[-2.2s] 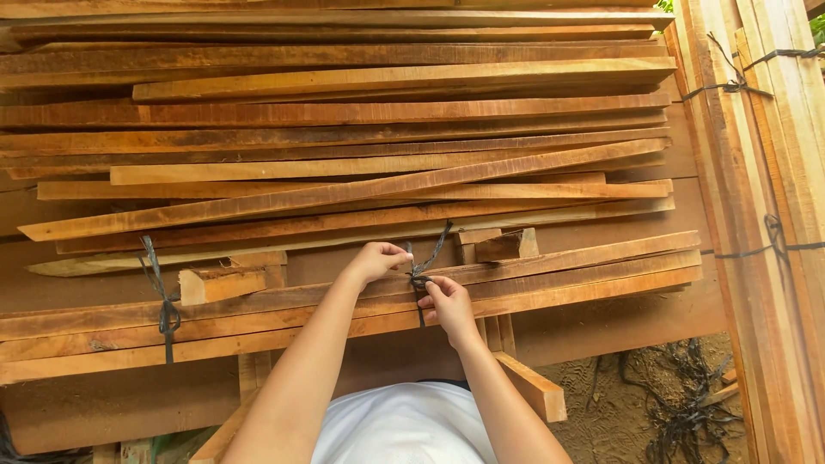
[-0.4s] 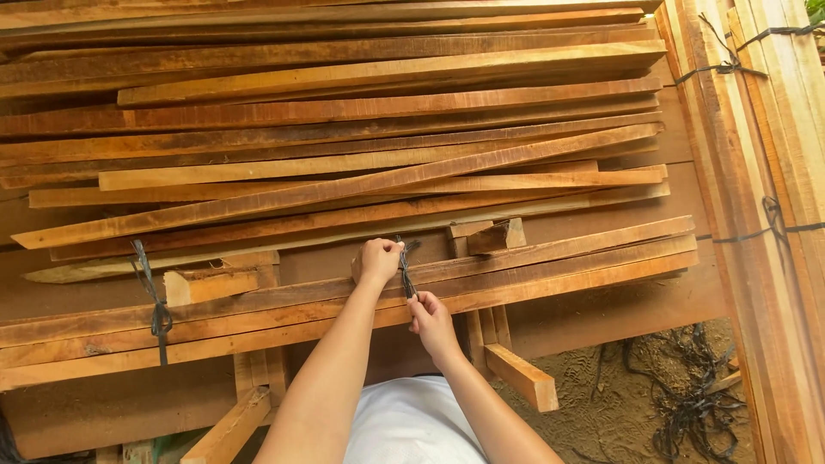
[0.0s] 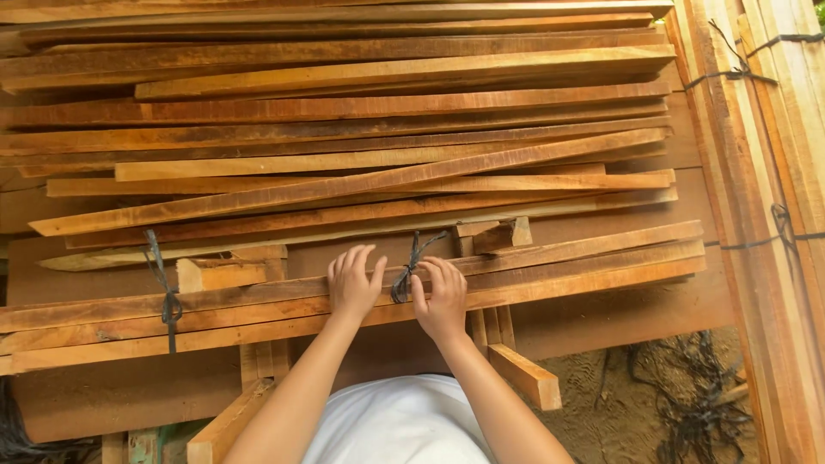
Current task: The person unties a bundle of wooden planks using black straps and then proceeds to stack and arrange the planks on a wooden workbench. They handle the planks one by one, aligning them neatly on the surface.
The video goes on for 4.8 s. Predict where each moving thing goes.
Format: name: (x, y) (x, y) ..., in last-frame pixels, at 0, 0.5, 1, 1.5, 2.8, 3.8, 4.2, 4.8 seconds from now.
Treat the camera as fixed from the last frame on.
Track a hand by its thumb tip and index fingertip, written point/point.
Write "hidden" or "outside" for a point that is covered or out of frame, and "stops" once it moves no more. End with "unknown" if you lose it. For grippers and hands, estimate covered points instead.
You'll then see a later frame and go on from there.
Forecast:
bundle of wooden planks tied with black straps: (351, 303) (348, 302) (324, 312) (340, 331) (347, 345) (347, 356) (346, 356) (337, 362)
left hand: (384, 259)/(375, 247) (379, 297)/(362, 269) (378, 334)/(356, 274) (366, 353)/(352, 311) (344, 364)/(344, 320) (352, 340)/(368, 336) (352, 340)/(372, 341) (274, 360)/(302, 347)
right hand: (412, 277)/(418, 264) (403, 267)/(414, 255) (360, 300)/(393, 283) (360, 341)/(389, 293) (390, 363)/(390, 322) (372, 380)/(395, 338) (367, 377)/(396, 346) (309, 377)/(331, 336)

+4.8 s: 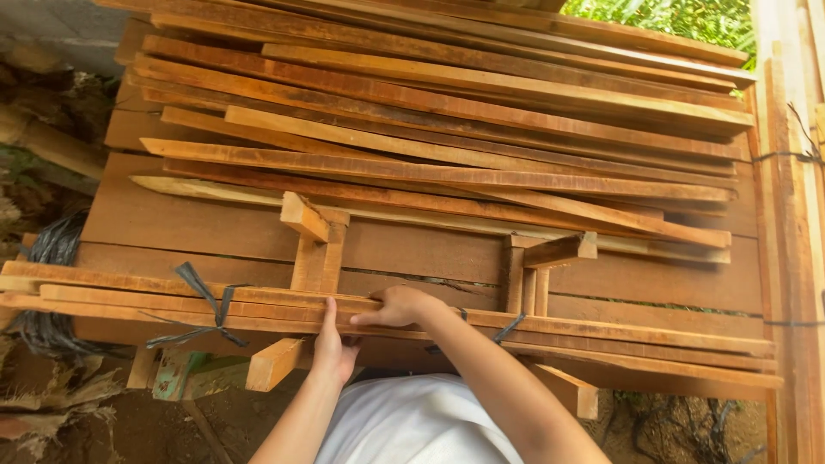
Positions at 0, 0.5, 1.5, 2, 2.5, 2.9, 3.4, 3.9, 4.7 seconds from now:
bundle of wooden planks tied with black straps: (380, 321) (371, 319) (382, 319) (396, 318) (397, 319) (396, 320) (399, 323) (396, 322) (405, 274)
left hand: (327, 301)/(347, 303) (308, 315)/(337, 312) (328, 316)/(352, 317) (346, 307)/(364, 311) (359, 312)/(380, 315) (390, 309)/(409, 324) (387, 320)/(403, 325) (386, 313)/(396, 325) (387, 260)/(398, 276)
right hand: (356, 324)/(375, 300) (326, 314)/(349, 294) (412, 337)/(429, 300) (435, 341)/(440, 308) (404, 336)/(435, 316) (428, 355)/(436, 302) (429, 343)/(441, 294) (414, 293)/(428, 304) (429, 262)/(449, 263)

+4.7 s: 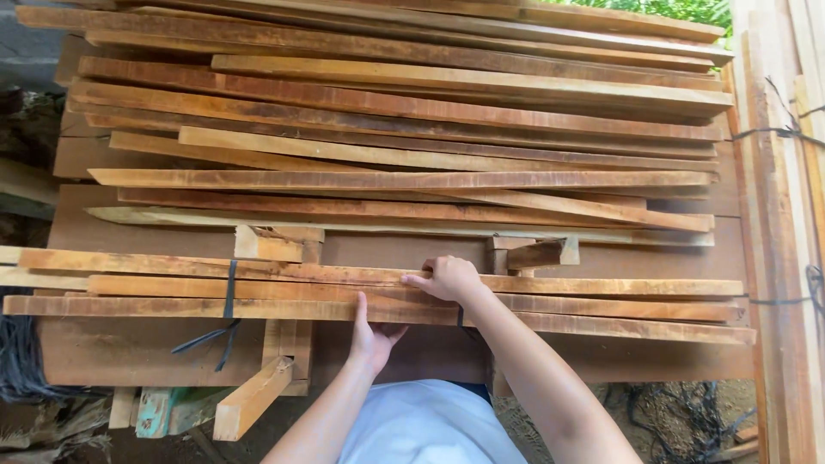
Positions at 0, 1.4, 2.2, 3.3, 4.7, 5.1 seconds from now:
bundle of wooden planks tied with black straps: (380, 294) (373, 296) (374, 293) (363, 347) (361, 341) (371, 350)
left hand: (359, 284)/(374, 294) (324, 296)/(356, 311) (344, 277)/(366, 300) (354, 338)/(366, 342) (301, 338)/(317, 338) (315, 339)/(322, 344)
right hand: (404, 281)/(425, 275) (421, 267)/(443, 279) (416, 271)/(437, 275) (431, 372)/(432, 329) (420, 299)/(440, 312) (406, 321)/(427, 330)

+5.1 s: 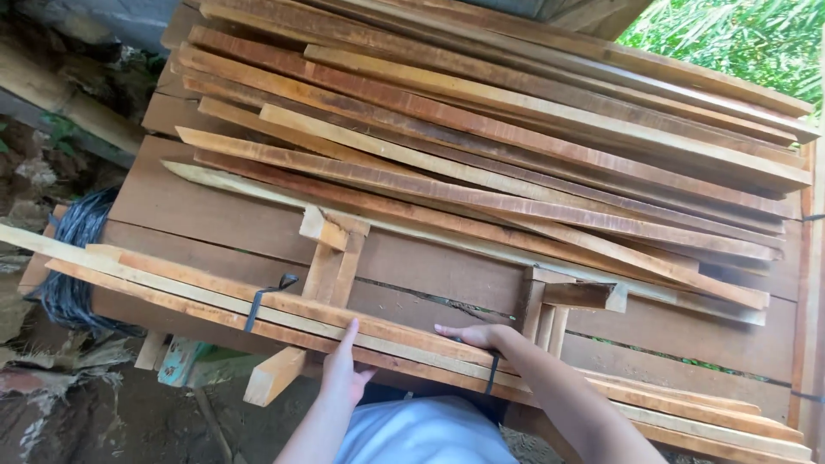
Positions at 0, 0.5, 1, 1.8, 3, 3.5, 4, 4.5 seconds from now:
bundle of wooden planks tied with black straps: (400, 348) (414, 304) (416, 322) (541, 444) outside (800, 300) (767, 287) (754, 283)
left hand: (352, 324)/(355, 331) (367, 282)/(368, 291) (339, 310)/(353, 309) (421, 393)/(457, 365) outside/(820, 360) outside/(779, 250) (757, 247)/(726, 229) (741, 241)/(721, 243)
right hand: (438, 327)/(455, 341) (457, 301)/(477, 296) (468, 324)/(487, 318) outside/(687, 450) outside (782, 368)/(736, 377) (689, 386)/(780, 388) (703, 390)/(750, 380)

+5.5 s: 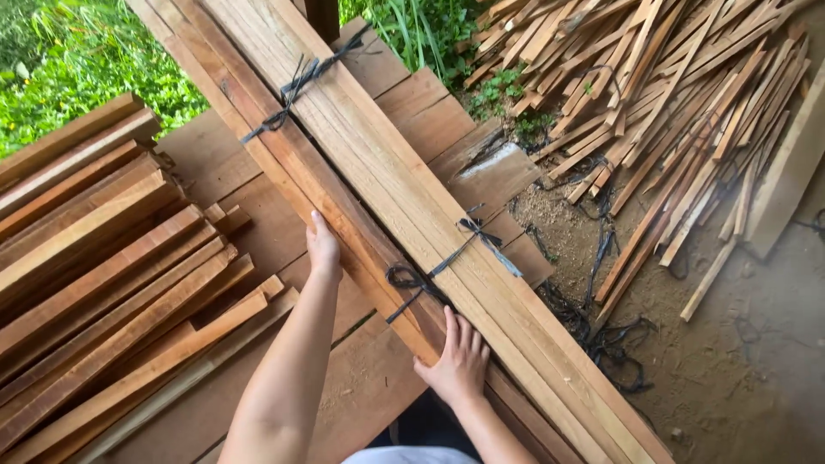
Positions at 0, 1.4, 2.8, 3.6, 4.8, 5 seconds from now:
bundle of wooden planks tied with black straps: (355, 232) (353, 276) stops
long brown plank with angled end: (97, 348) (97, 348) (97, 348) (97, 348) (97, 348) (192, 407)
left hand: (313, 214)/(321, 218) (351, 357)/(318, 325) outside outside outside outside
right hand: (417, 359)/(451, 307) (464, 395)/(496, 360) outside outside outside outside

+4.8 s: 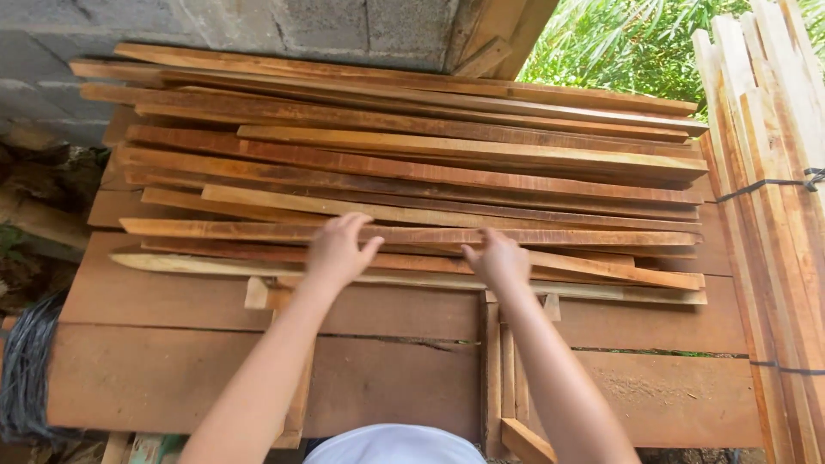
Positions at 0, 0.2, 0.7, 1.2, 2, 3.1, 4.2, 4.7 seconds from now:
long brown plank with angled end: (412, 236) (412, 233) (403, 233) (420, 243) (419, 324) (415, 325) (407, 395) (403, 400)
left hand: (378, 238)/(371, 219) (388, 252)/(372, 219) (343, 239)/(341, 221) (363, 259)/(358, 228) (376, 330)/(373, 316) (386, 332)/(384, 308) (370, 404)/(366, 381) (367, 407)/(363, 382)
right hand: (463, 248)/(480, 234) (458, 253)/(475, 217) (454, 251)/(463, 230) (478, 257)/(491, 228) (473, 339)/(480, 317) (435, 336)/(445, 321) (429, 409)/(446, 395) (426, 408)/(433, 391)

